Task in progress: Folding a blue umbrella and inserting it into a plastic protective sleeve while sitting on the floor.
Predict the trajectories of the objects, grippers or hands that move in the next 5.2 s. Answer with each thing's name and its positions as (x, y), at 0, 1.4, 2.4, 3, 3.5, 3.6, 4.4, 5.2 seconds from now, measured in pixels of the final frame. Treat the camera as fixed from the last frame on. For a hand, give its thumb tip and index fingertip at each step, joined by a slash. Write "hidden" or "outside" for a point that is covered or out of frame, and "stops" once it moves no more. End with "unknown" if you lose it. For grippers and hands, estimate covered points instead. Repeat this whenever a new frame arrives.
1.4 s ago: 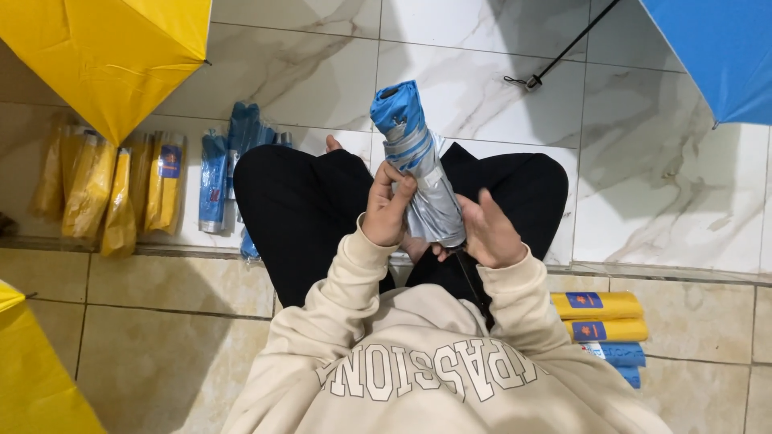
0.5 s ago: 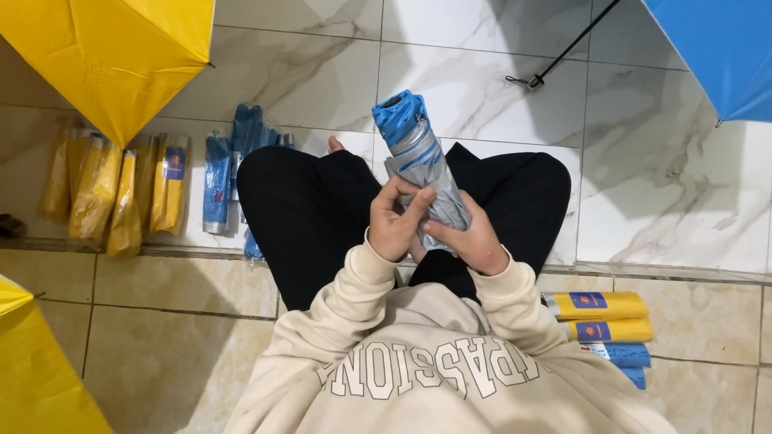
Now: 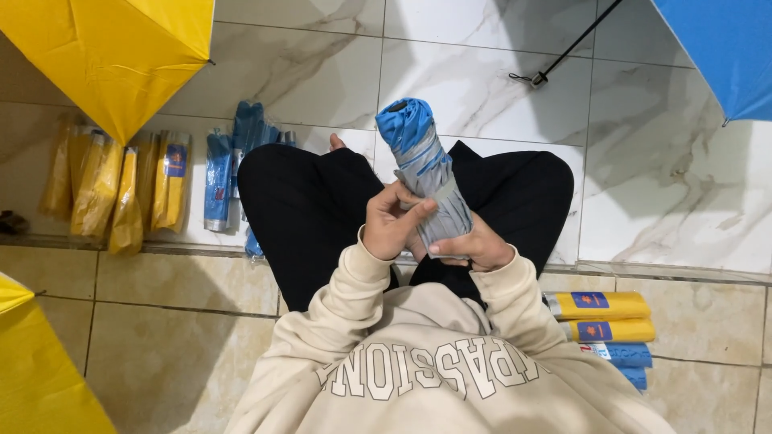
blue and silver folded umbrella: (429, 178) (432, 178) (429, 174) (433, 180) (434, 178) (434, 178) (427, 190) (445, 183)
left hand: (431, 203)/(421, 207) (426, 203)/(417, 202) (434, 195)/(430, 195) (418, 196)/(416, 192) (422, 192)/(416, 193) (424, 187)/(416, 190) (425, 215)/(443, 180) (438, 211)/(425, 198)
right hand: (426, 251)/(426, 221) (418, 240)/(432, 205) (431, 229)/(437, 195) (431, 236)/(436, 203) (431, 234)/(432, 209) (430, 235)/(431, 212) (452, 256)/(422, 222) (467, 240)/(438, 230)

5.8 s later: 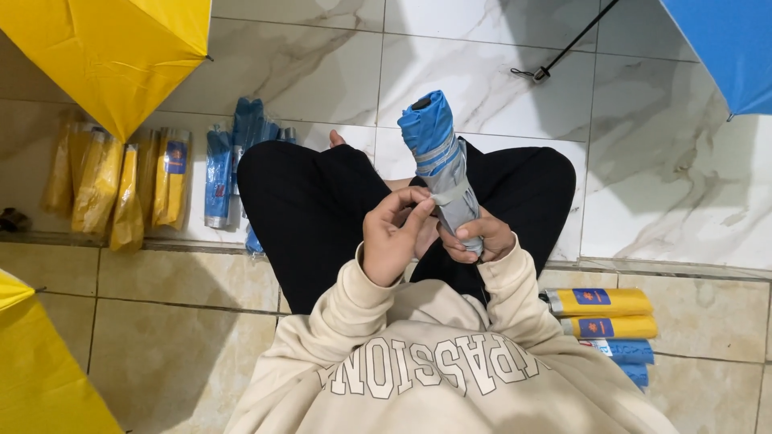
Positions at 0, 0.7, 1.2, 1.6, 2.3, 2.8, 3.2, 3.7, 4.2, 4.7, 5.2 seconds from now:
blue and silver folded umbrella: (445, 176) (450, 179) (448, 179) (450, 176) (433, 148) (429, 160) (431, 164) (444, 162) stops
left hand: (433, 200)/(431, 200) (434, 209)/(435, 212) (437, 201)/(435, 201) (451, 201)/(438, 157) (420, 140)/(406, 127) (420, 146)/(417, 141) (422, 151)/(412, 153) (427, 149)/(418, 153) (434, 151)/(422, 156) (432, 151)/(420, 158) (426, 151)/(419, 157)
right hand: (458, 235)/(436, 221) (464, 242)/(434, 218) (468, 238)/(454, 238) (473, 236)/(460, 229) (460, 198)/(441, 211) (446, 199)/(438, 218) (440, 206)/(448, 231) (446, 232)/(476, 249) (460, 212)/(457, 236) (448, 236)/(458, 251) (447, 236)/(448, 210)

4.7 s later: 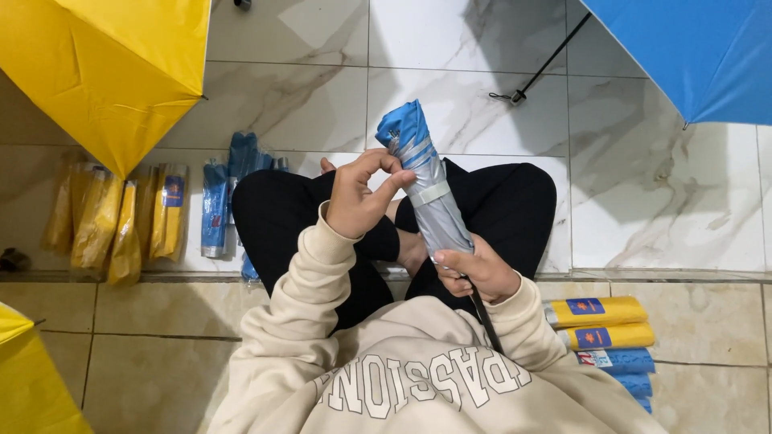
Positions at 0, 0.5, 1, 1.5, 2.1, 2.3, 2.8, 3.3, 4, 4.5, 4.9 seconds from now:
blue and silver folded umbrella: (427, 188) (428, 185) (424, 186) (422, 190) (412, 205) (407, 209) (416, 203) (433, 191) (427, 198) (435, 217) (428, 203)
left hand: (413, 171)/(402, 178) (408, 172)/(402, 178) (412, 166)/(401, 174) (420, 195)/(379, 149) (427, 182)/(401, 162) (418, 176)/(403, 172) (395, 172)/(410, 133) (417, 171)/(413, 170) (412, 179)/(410, 182) (363, 169)/(368, 176) (409, 194)/(398, 185)
right hand: (435, 250)/(445, 264) (434, 251)/(435, 227) (434, 243)/(430, 231) (429, 265)/(426, 230) (416, 242)/(418, 241) (410, 255)/(413, 237) (455, 204)/(409, 248) (448, 224)/(436, 210) (438, 233)/(430, 221) (440, 278)/(444, 240) (434, 260)/(442, 217)

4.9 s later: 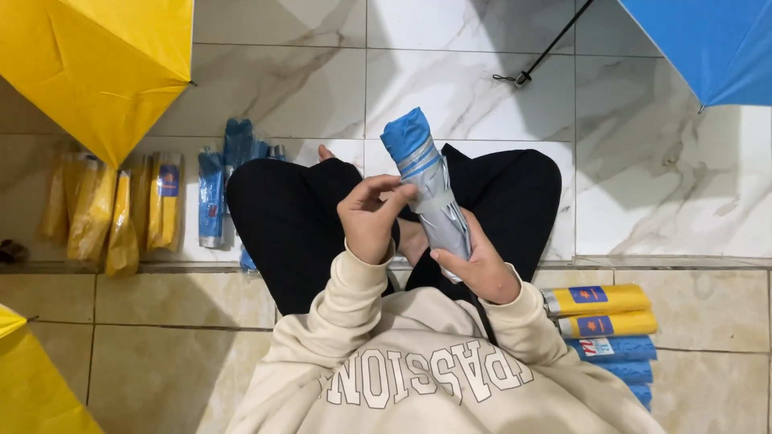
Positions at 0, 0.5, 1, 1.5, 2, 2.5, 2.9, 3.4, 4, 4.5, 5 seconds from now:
blue and silver folded umbrella: (429, 193) (426, 203) (409, 179) (416, 176) (422, 174) (423, 176) (422, 183) (427, 175) (425, 172) (408, 166) (409, 165)
left hand: (409, 184)/(398, 175) (402, 184)/(398, 189) (362, 157)/(368, 144) (381, 160)/(375, 143) (409, 169)/(403, 161) (411, 172)/(404, 173) (413, 172)/(403, 180) (406, 161)/(403, 177) (407, 158)/(414, 162) (389, 154)/(397, 155) (391, 153)/(399, 156)
right hand: (435, 252)/(444, 207) (432, 267)/(433, 213) (417, 241)/(435, 196) (451, 215)/(430, 236) (451, 218)/(432, 219) (452, 220)/(435, 222) (448, 225)/(438, 231) (446, 240)/(442, 225) (454, 246)/(471, 223) (450, 241)/(457, 225) (450, 238)/(457, 222)

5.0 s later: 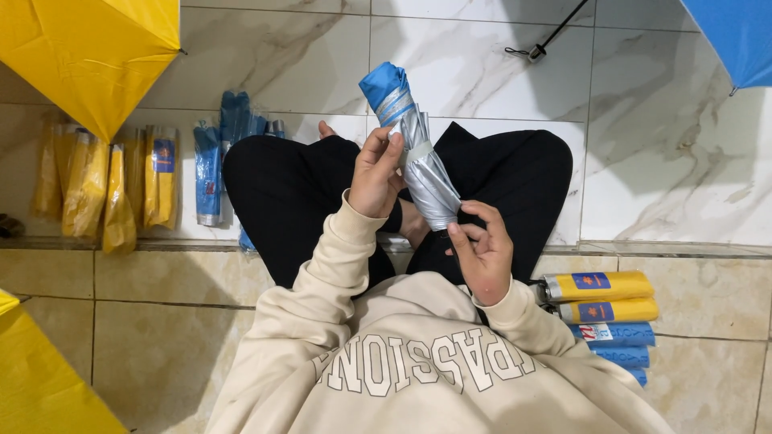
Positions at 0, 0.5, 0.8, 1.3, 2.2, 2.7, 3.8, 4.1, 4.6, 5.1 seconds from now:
blue and silver folded umbrella: (414, 147) (414, 148) (413, 148) (413, 145) (429, 149) (432, 152) (438, 157) (443, 155) (448, 159) (447, 169)
left hand: (395, 134)/(403, 137) (397, 136)/(403, 138) (397, 137)/(404, 140) (401, 133)/(408, 136) (409, 124)/(411, 139) (438, 167)/(412, 153) (435, 180)/(413, 163) (430, 176)/(418, 158) (433, 153)/(431, 164) (436, 169)/(420, 174)
right hand: (455, 226)/(463, 209) (455, 225)/(459, 210) (454, 224)/(461, 205) (449, 207)/(445, 203) (447, 232)/(454, 236) (449, 237)/(455, 240) (457, 247)/(462, 250) (485, 237)/(493, 223) (447, 207)/(454, 194) (441, 232)/(453, 196)

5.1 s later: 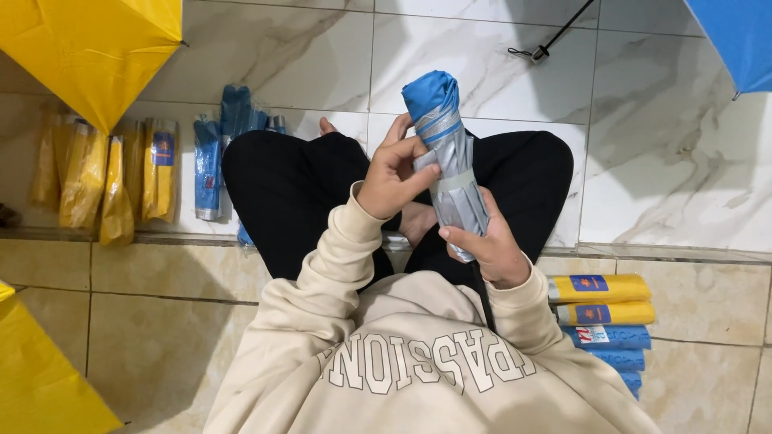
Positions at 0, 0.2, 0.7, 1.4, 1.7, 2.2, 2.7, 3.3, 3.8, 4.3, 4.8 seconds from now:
blue and silver folded umbrella: (449, 166) (445, 171) (428, 175) (430, 176) (444, 172) (441, 173) (442, 173) (440, 172) (435, 171) stops
left hand: (438, 166)/(421, 171) (435, 177)/(417, 174) (415, 188)/(406, 178) (411, 169)/(407, 166) (402, 157)/(401, 163) (417, 159)/(419, 163) (411, 160)/(414, 162) (417, 157)/(403, 148) (418, 148)/(412, 122) (426, 156)/(425, 125) (464, 214)/(433, 142)
right hand: (441, 230)/(455, 193) (439, 234)/(453, 194) (428, 240)/(428, 198) (442, 245)/(431, 228) (444, 256)/(440, 194) (446, 231)/(442, 185) (476, 249)/(441, 217) (445, 235)/(446, 229) (482, 240)/(434, 233) (456, 199)/(456, 250) (465, 244)/(439, 228)

